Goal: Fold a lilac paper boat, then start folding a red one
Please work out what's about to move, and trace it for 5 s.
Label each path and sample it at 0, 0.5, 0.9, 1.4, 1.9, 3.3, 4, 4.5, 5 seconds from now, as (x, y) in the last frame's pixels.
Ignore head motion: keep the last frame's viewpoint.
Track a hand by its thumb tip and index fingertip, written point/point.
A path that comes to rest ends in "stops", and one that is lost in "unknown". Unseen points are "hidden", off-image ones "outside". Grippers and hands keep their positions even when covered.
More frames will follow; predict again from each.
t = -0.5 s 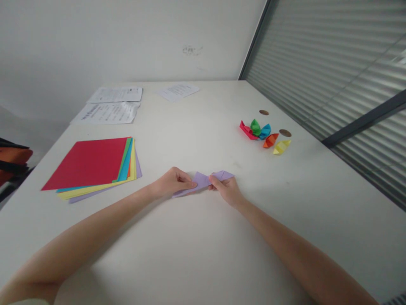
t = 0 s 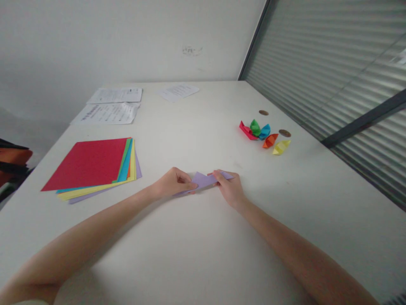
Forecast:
lilac folded paper boat: (203, 180) (203, 178) (194, 176) (190, 170) (191, 169) (191, 170) (188, 169) stops
left hand: (198, 186)/(192, 193) (195, 181)/(192, 188) (185, 176)/(191, 169) (197, 193)/(201, 182) (196, 193)/(202, 183) (195, 192)/(202, 180) (193, 192)/(202, 183) (193, 192)/(199, 180) (193, 192)/(202, 183)
right hand: (213, 171)/(208, 177) (212, 171)/(210, 176) (205, 182)/(202, 176) (207, 185)/(197, 181) (206, 180)/(205, 181) (208, 176)/(209, 178) (217, 175)/(209, 170) (212, 180)/(204, 180) (203, 176)/(204, 178)

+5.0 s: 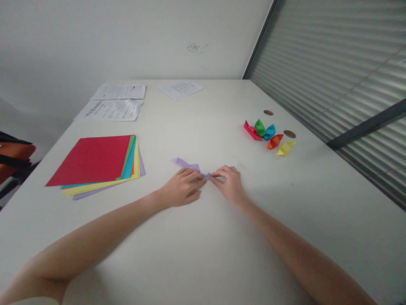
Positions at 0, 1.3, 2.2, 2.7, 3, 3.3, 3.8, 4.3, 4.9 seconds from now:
lilac folded paper boat: (193, 168) (194, 169) (194, 169) (194, 168) (194, 168) (194, 168) (191, 168) (192, 167) (202, 181)
left hand: (199, 192)/(208, 183) (194, 189)/(205, 184) (192, 187)/(207, 182) (195, 189)/(207, 182) (197, 190)/(208, 183) (197, 188)/(206, 182) (197, 189)/(203, 185) (196, 189)/(204, 184) (201, 194)/(202, 193)
right hand: (210, 176)/(210, 178) (209, 181)/(208, 183) (217, 179)/(210, 174) (215, 184)/(206, 180) (214, 183)/(207, 180) (215, 181)/(206, 176) (221, 180)/(212, 180) (215, 183)/(205, 180) (215, 182)/(202, 176)

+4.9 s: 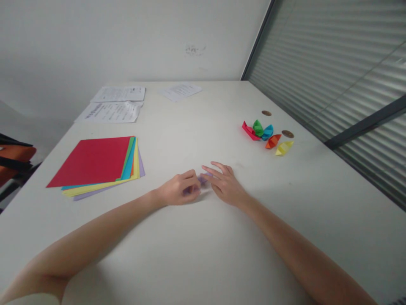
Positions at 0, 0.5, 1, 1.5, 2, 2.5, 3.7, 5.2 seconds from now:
lilac folded paper boat: (200, 180) (202, 180) (207, 180) (206, 175) (207, 175) (207, 175) (207, 175) (203, 176)
left hand: (199, 193)/(200, 192) (200, 187)/(204, 189) (203, 194)/(204, 185) (203, 195)/(205, 179) stops
right hand: (213, 181)/(200, 176) (208, 179)/(205, 176) (209, 178)/(210, 173) (210, 173)/(211, 174) (211, 171)/(212, 175) (215, 169)/(213, 172) (210, 174)/(213, 177) (210, 182)/(206, 181)

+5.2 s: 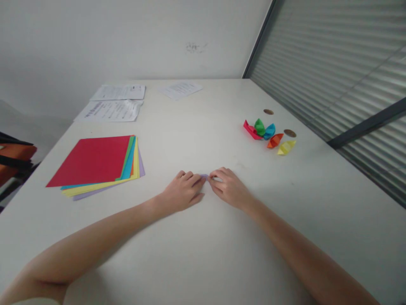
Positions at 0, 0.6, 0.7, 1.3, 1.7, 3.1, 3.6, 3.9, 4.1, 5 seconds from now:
left hand: (203, 195)/(205, 181) (203, 195)/(204, 185) (203, 196)/(204, 185) (202, 195)/(204, 184) (202, 195)/(203, 184) (201, 195)/(204, 184) (202, 195)/(208, 181) (202, 195)/(208, 181) (202, 194)/(207, 180) (194, 193)/(205, 179)
right hand: (211, 183)/(207, 182) (211, 185)/(207, 186) (212, 185)/(206, 184) (209, 180)/(208, 180) (208, 176)/(209, 177) (208, 185)/(206, 181) (213, 184)/(214, 187) (218, 183)/(212, 184) (214, 182)/(210, 182) (208, 177)/(210, 179)

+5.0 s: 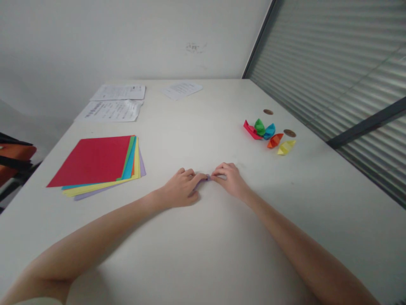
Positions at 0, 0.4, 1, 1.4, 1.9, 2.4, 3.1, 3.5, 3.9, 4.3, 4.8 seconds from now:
left hand: (196, 192)/(207, 178) (199, 193)/(209, 180) (199, 192)/(208, 180) (199, 193)/(207, 180) (201, 192)/(206, 180) (201, 193)/(206, 181) (200, 194)/(204, 180) (200, 194)/(205, 181) (199, 194)/(205, 182) (198, 189)/(202, 177) (190, 175)/(185, 173)
right hand: (210, 176)/(211, 178) (209, 176)/(211, 177) (208, 174)/(211, 177) (208, 175)/(212, 179) (217, 175)/(210, 173) (214, 181)/(206, 178) (218, 179)/(208, 178) (217, 180)/(209, 181) (215, 182)/(206, 182) (217, 180)/(209, 179) (212, 183)/(209, 183)

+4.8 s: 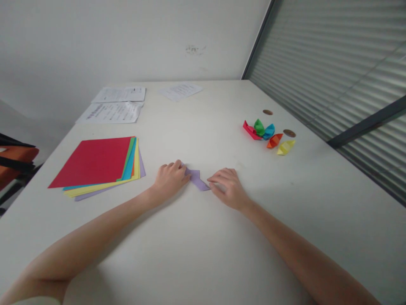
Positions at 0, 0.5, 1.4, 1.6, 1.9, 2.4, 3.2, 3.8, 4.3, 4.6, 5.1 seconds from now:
lilac folded paper boat: (196, 177) (201, 182) (202, 178) (199, 172) (201, 176) (200, 175) (198, 184) (197, 182) (203, 175) (207, 167) (207, 166)
left hand: (189, 175)/(184, 173) (200, 187)/(204, 182) (200, 185)/(201, 186) (200, 186)/(199, 188) (200, 191)/(197, 192) (200, 190)/(197, 192) (195, 185)/(201, 185) (202, 187)/(197, 187) (193, 182)/(197, 176) (189, 173)/(190, 163) (193, 178)/(195, 166)
right hand: (210, 184)/(207, 184) (208, 183)/(207, 184) (211, 184)/(205, 181) (210, 186)/(206, 183) (208, 190)/(206, 188) (208, 189)/(202, 187) (207, 193)/(204, 187) (201, 191)/(202, 186) (217, 174)/(216, 170) (222, 170)/(219, 167) (223, 168)/(221, 166)

